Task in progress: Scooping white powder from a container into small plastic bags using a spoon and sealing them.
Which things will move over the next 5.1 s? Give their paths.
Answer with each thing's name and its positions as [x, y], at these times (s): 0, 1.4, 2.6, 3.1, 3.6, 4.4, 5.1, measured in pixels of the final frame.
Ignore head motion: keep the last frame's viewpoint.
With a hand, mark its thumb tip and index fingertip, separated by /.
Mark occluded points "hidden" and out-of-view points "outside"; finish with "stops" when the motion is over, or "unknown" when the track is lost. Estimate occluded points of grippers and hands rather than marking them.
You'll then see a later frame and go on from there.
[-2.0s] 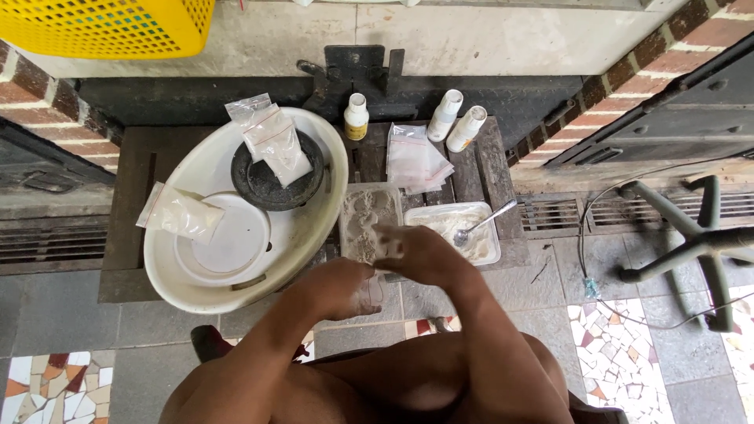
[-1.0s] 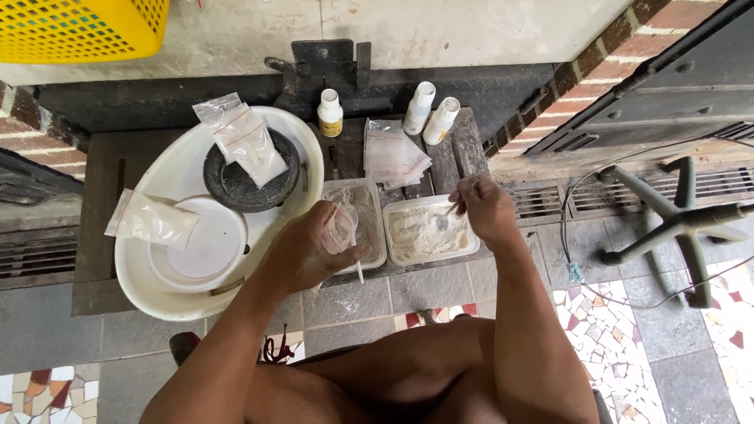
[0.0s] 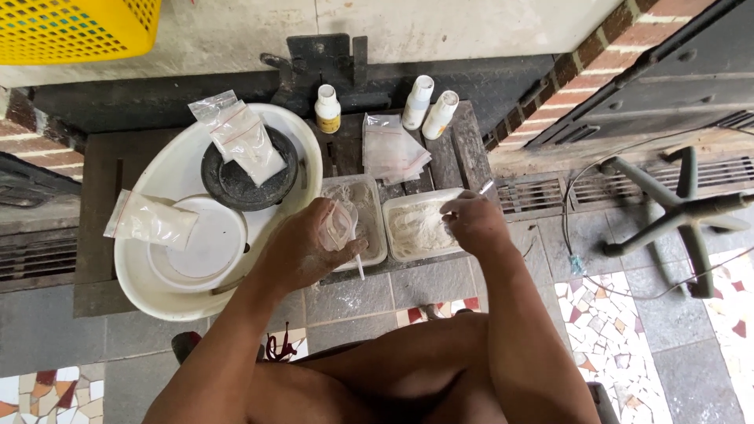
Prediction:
right hand: [448, 218]/[443, 214] [440, 213]/[437, 212] [469, 180]/[463, 188] [470, 179]/[466, 185] [477, 170]/[456, 174] [464, 159]/[457, 169] [473, 163]/[468, 152]

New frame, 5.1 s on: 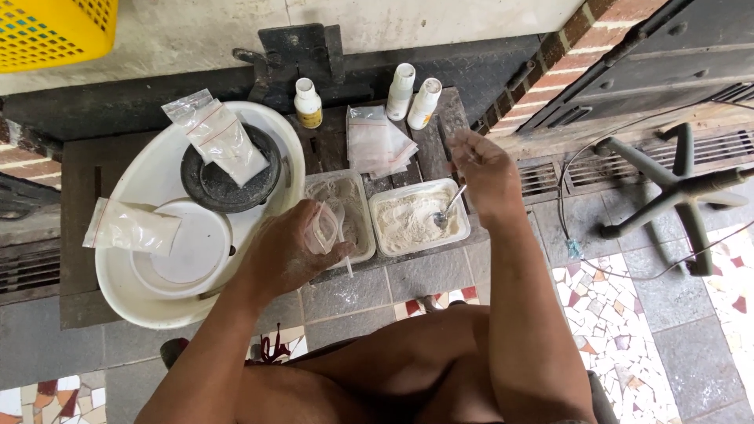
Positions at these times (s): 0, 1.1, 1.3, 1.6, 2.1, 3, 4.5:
metal spoon: [455, 201] [455, 201] [455, 201] [455, 201] [452, 201] [445, 187] [431, 187]
right hand: [457, 151]/[452, 140] [410, 214]/[407, 207] [412, 215]/[407, 207] [414, 212]/[411, 205] [446, 184]/[457, 174] [458, 164]/[449, 171] [441, 172]/[432, 176]

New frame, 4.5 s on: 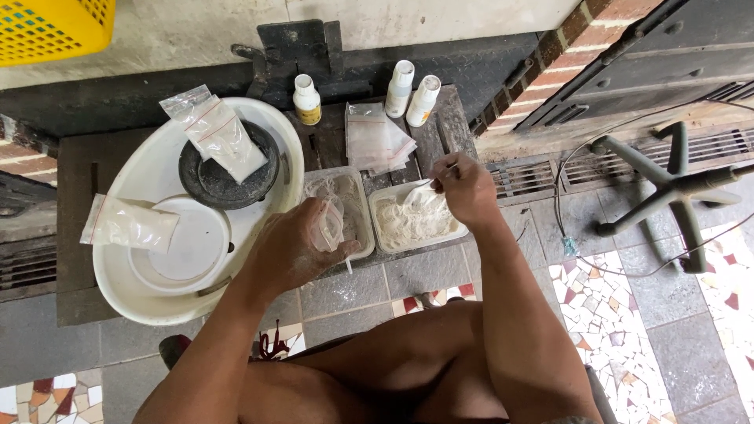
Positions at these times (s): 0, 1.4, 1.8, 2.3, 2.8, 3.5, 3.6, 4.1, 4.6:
metal spoon: [431, 183] [453, 174] [431, 182] [408, 190] [438, 179] [411, 192] [411, 190] [445, 173] [417, 183]
small clear zip bag: [328, 226] [358, 217] [367, 219] [371, 221] [351, 211] [356, 213] [356, 213] [359, 217] [368, 219]
left hand: [363, 244]/[332, 212] [376, 244]/[351, 202] [378, 245]/[356, 207] [393, 241]/[370, 210] [376, 217]/[351, 196] [383, 224]/[353, 201] [379, 224]/[351, 203] [378, 238]/[352, 207] [382, 242]/[361, 208]
right hand: [440, 168]/[432, 172] [487, 139]/[471, 149] [461, 145]/[446, 161] [417, 167]/[406, 178] [464, 151]/[451, 162] [416, 171]/[409, 181] [422, 168]/[412, 178] [474, 146]/[458, 157] [445, 152]/[430, 173]

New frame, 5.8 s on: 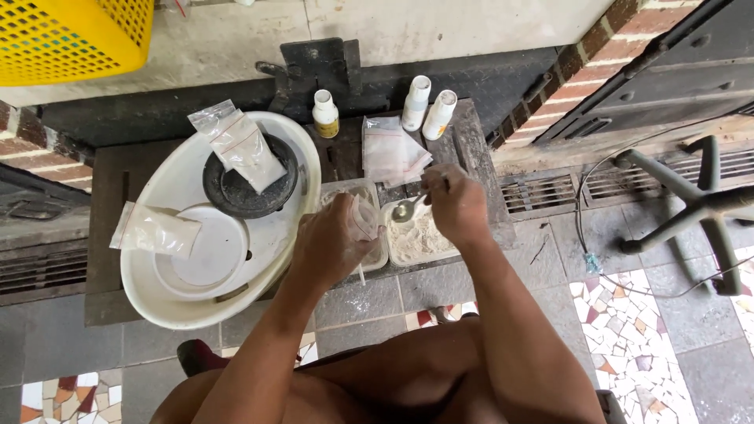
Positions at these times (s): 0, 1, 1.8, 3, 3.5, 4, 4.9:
metal spoon: [419, 199] [424, 205] [446, 195] [453, 186] [454, 206] [461, 198] [426, 199]
small clear zip bag: [363, 220] [368, 225] [373, 230] [368, 223] [371, 226] [375, 227] [384, 230]
left hand: [383, 240]/[356, 207] [386, 248]/[362, 211] [389, 254]/[367, 219] [388, 243]/[365, 210] [386, 245]/[362, 211] [389, 251]/[366, 218] [395, 252]/[374, 221]
right hand: [434, 176]/[421, 181] [434, 185]/[422, 193] [484, 164]/[467, 166] [484, 166]/[469, 170] [467, 184]/[455, 193] [482, 173]/[469, 179] [453, 173]/[441, 172]

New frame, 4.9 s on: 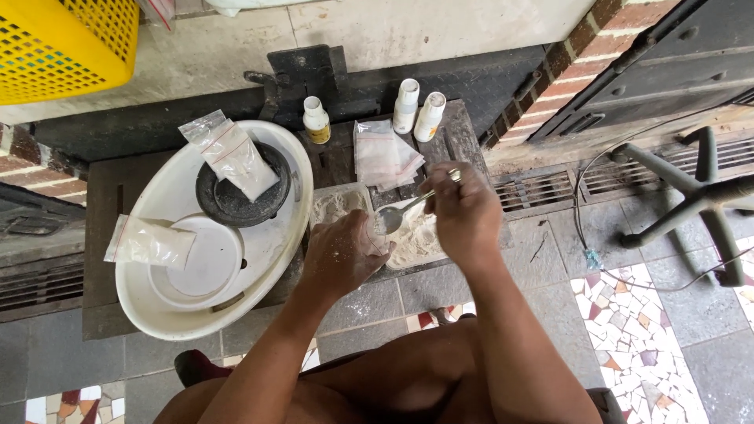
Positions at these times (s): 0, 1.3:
metal spoon: [416, 201] [444, 206]
left hand: [389, 255]/[368, 225] [383, 231]/[354, 213]
right hand: [442, 175]/[430, 174] [364, 242]/[365, 222]

